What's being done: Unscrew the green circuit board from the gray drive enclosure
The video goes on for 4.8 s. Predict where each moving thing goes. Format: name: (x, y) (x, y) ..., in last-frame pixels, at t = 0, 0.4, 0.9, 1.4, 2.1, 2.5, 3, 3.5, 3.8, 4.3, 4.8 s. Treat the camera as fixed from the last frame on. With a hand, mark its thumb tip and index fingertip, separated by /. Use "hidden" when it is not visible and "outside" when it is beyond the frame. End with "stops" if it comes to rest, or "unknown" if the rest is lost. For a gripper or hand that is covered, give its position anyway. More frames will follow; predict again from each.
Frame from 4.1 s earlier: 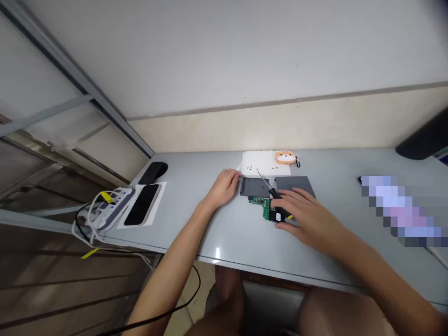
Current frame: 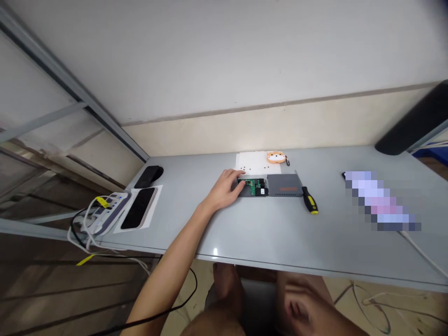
black and yellow screwdriver: (307, 197) (307, 197) (307, 197) (307, 197) (307, 197) (318, 188) (277, 152) (296, 142) (287, 149) stops
left hand: (243, 182)/(245, 176) (235, 180)/(235, 185) (234, 182)/(237, 183) (234, 182)/(238, 183) (241, 182)/(243, 177) (256, 195)/(258, 181) stops
right hand: (279, 317)/(290, 329) (261, 197)/(259, 187) (258, 192)/(254, 189) (256, 189)/(256, 189) (299, 186)/(305, 177) (322, 195)/(319, 189) (289, 145)/(287, 158) (317, 136)/(307, 147) (299, 148)/(296, 156) stops

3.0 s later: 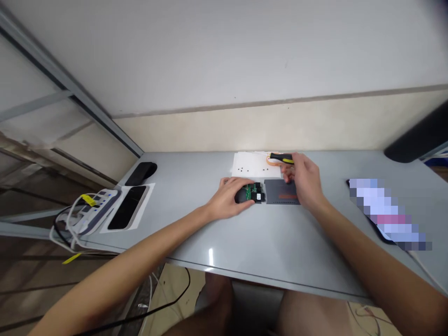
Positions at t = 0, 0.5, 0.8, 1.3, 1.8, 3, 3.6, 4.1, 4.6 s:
black and yellow screwdriver: (276, 157) (297, 147) (286, 155) (286, 154) (286, 153) (281, 161) (275, 166) stops
left hand: (251, 201)/(253, 186) (250, 201)/(253, 186) (250, 200)/(254, 185) (250, 200)/(255, 186) (251, 201)/(256, 184) (249, 189)/(251, 180) stops
right hand: (289, 148)/(287, 162) (321, 141)/(309, 152) (300, 152)/(296, 160) (299, 152)/(295, 160) (301, 154)/(296, 160) (298, 156)/(290, 166) (287, 161)/(282, 171) (290, 168)/(283, 174) (288, 170)/(282, 176)

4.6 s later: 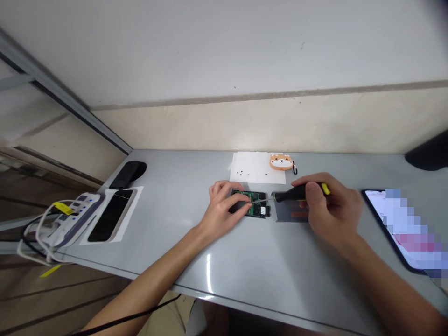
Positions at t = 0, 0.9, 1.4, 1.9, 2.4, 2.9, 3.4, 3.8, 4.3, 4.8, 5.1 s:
black and yellow screwdriver: (292, 194) (292, 194) (285, 196) (283, 180) (281, 183) (281, 185) (271, 181) (275, 183) (274, 186) (277, 187) (281, 188)
left hand: (248, 202)/(249, 202) (247, 203)/(250, 203) (250, 208)/(252, 210) (262, 217)/(264, 194) (257, 214)/(261, 198) (258, 215)/(262, 199) (258, 215)/(258, 206) (258, 215)/(256, 208) stops
right hand: (301, 183)/(293, 190) (304, 180)/(294, 188) (284, 191)/(283, 189) (276, 165)/(281, 169) (277, 171)/(279, 174) (272, 176)/(276, 178) (260, 183)/(255, 166) (261, 181)/(267, 179) (284, 169)/(266, 174) (295, 159)/(275, 172) (293, 159)/(289, 177)

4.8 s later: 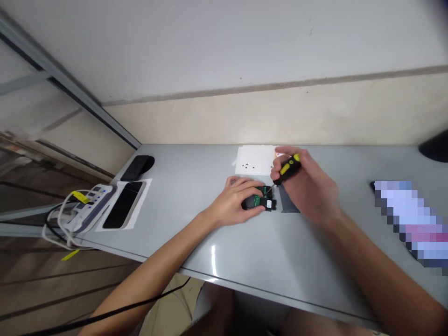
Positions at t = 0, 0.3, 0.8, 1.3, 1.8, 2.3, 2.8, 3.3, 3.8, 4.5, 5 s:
right hand: (302, 146)/(281, 160) (300, 146)/(295, 166) (305, 143)/(301, 165) (307, 147)/(301, 169) (300, 149)/(297, 162) (305, 148)/(298, 165) (301, 148)/(297, 164) (304, 145)/(298, 165) (308, 143)/(298, 160) (291, 151)/(283, 165) (281, 159)/(283, 173)

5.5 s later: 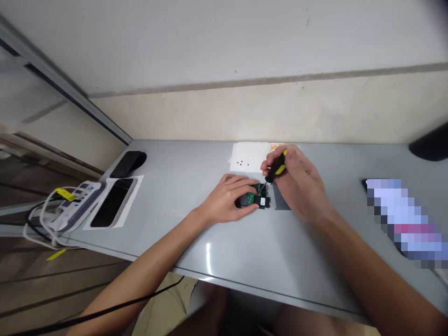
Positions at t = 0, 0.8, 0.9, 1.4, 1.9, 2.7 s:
black and yellow screwdriver: (275, 171) (288, 168) (294, 166) (300, 156) (289, 160) (281, 164)
left hand: (258, 205)/(257, 199) (258, 205)/(257, 199) (258, 205)/(257, 199) (262, 204)/(261, 197) (244, 181)/(244, 172) (244, 179)/(244, 181)
right hand: (289, 147)/(276, 159) (289, 143)/(290, 156) (306, 140)/(301, 155) (319, 137)/(315, 150) (310, 136)/(305, 151) (295, 140)/(290, 154)

